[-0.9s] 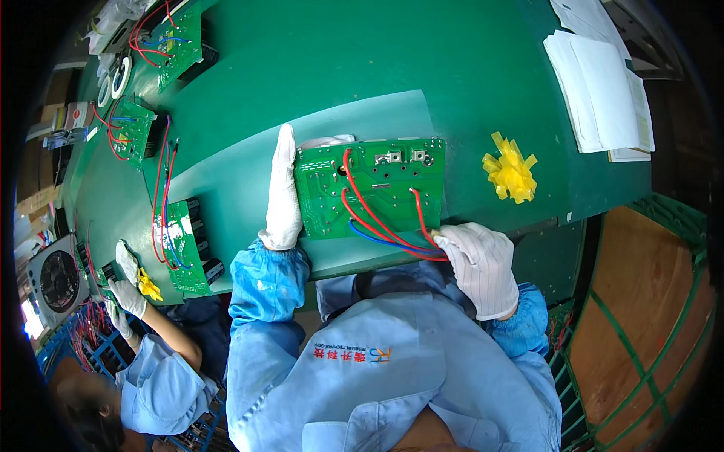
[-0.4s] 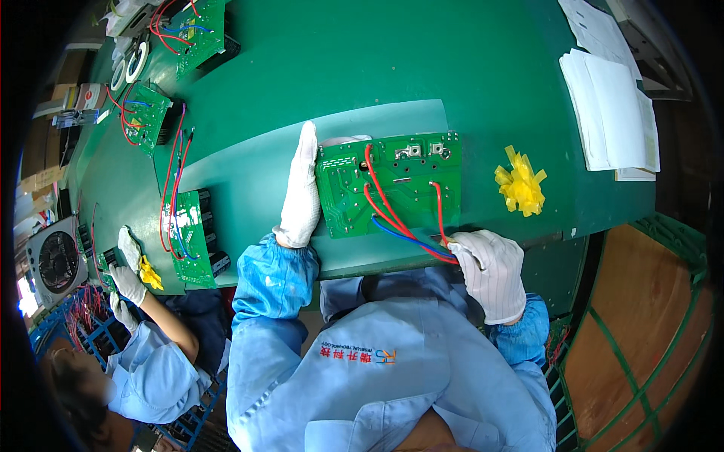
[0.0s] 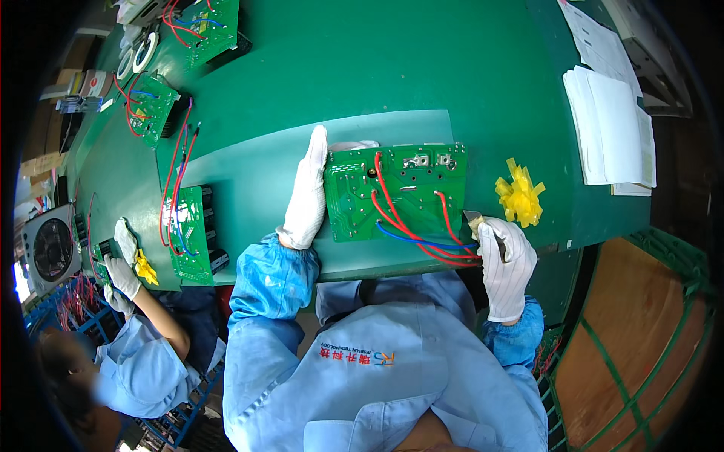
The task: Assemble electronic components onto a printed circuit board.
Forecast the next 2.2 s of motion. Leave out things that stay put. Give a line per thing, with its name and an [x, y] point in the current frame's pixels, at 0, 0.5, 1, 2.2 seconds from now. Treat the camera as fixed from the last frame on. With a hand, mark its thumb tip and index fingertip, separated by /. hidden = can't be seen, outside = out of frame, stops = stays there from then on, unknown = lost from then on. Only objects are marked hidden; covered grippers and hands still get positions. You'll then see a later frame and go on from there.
utility knife: [475, 224] [460, 224] [461, 223] [541, 235]
left hand: [312, 130]/[364, 149] [312, 133]/[362, 150] [313, 133]/[363, 149] [434, 243]/[478, 216]
right hand: [480, 233]/[483, 226] [467, 232]/[469, 227] [467, 230]/[468, 228] [546, 237]/[544, 225]

